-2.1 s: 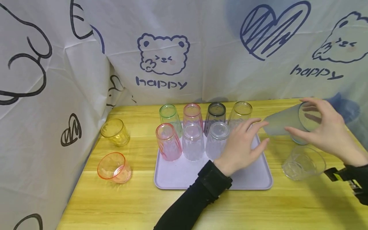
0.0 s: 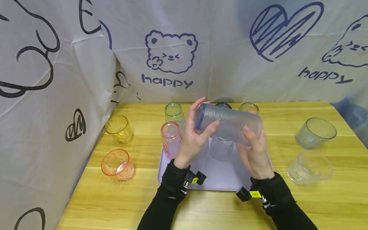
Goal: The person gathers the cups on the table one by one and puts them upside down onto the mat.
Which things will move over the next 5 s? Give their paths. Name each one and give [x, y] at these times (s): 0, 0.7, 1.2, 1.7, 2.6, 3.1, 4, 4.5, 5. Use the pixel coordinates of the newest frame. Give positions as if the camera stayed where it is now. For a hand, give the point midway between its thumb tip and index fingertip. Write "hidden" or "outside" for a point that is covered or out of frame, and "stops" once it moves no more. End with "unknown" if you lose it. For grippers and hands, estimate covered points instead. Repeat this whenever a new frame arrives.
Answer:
tall blue textured cup: [229, 124] [229, 124] [232, 125] [236, 129] [238, 129] [256, 121] [257, 137] [252, 140] [251, 141]
left hand: [208, 109] [208, 110] [216, 113] [229, 121] [235, 124] [231, 125] [228, 132] [227, 133] [225, 134]
right hand: [240, 118] [240, 118] [246, 124] [233, 129] [235, 127] [246, 121] [246, 132] [242, 135] [240, 136]

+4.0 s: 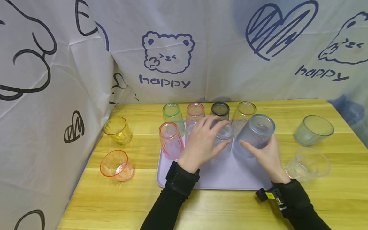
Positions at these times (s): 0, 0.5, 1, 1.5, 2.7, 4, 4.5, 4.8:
tall blue textured cup: [254, 136] [250, 139] stops
left hand: [225, 131] [224, 132] [223, 133] [223, 133] [224, 133] [199, 126] [142, 135] [117, 144]
right hand: [244, 131] [240, 134] [238, 135] [243, 137] [244, 136] [242, 126] [196, 135] [168, 146]

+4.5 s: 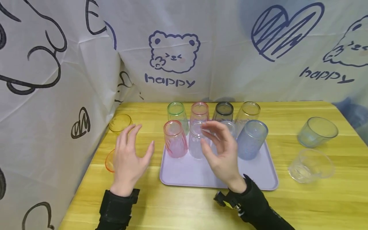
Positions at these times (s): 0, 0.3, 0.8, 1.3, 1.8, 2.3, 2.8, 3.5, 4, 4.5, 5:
short orange-pink cup: [116, 162] [116, 162] [116, 162] [122, 163] [122, 163] [124, 162] [135, 161] [162, 159] [176, 162] [178, 162] [180, 161]
left hand: [148, 133] [123, 141] [117, 150] [124, 153] [127, 154] [129, 153] [138, 153] [161, 152] [171, 152] [170, 151] [167, 151]
right hand: [201, 133] [173, 143] [148, 159] [147, 163] [150, 163] [157, 160] [167, 160] [177, 151] [181, 146] [181, 147] [182, 149]

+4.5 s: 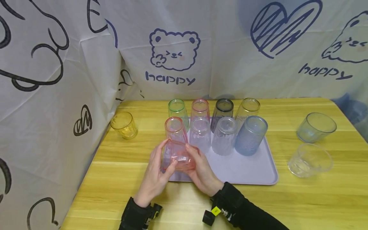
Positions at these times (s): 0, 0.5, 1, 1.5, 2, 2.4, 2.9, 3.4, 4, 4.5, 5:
left hand: [172, 148] [168, 148] [157, 144] [158, 149] [158, 152] [158, 153] [160, 154] [167, 152] [167, 153] [167, 152] [161, 149]
right hand: [182, 143] [183, 146] [181, 148] [174, 152] [167, 156] [167, 159] [168, 159] [179, 160] [178, 160] [178, 160] [177, 157]

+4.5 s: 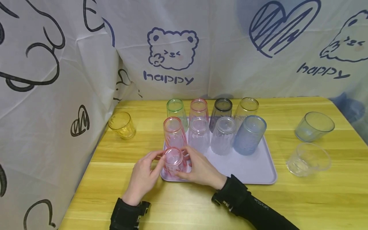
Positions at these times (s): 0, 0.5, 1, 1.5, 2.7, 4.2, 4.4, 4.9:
short yellow cup: [122, 125] [122, 125] [122, 125] [122, 125] [122, 125] [129, 116] [136, 113] [164, 111]
left hand: [165, 152] [160, 149] [139, 134] [121, 121] [124, 120] [135, 111] [142, 108] [169, 108]
right hand: [177, 160] [176, 157] [172, 148] [160, 141] [151, 136] [161, 137] [169, 135] [191, 129]

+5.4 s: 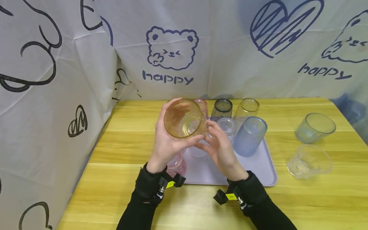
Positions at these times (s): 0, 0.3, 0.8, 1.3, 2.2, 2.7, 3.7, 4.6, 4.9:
short yellow cup: [186, 119] [194, 125] [206, 131] [208, 131] [215, 129] [218, 129] [218, 135] [207, 157] [201, 159]
left hand: [190, 116] [196, 122] [208, 130] [206, 128] [206, 126] [205, 120] [201, 125] [181, 146] [182, 153]
right hand: [202, 125] [204, 121] [210, 117] [215, 117] [222, 117] [227, 118] [222, 124] [199, 149] [193, 154]

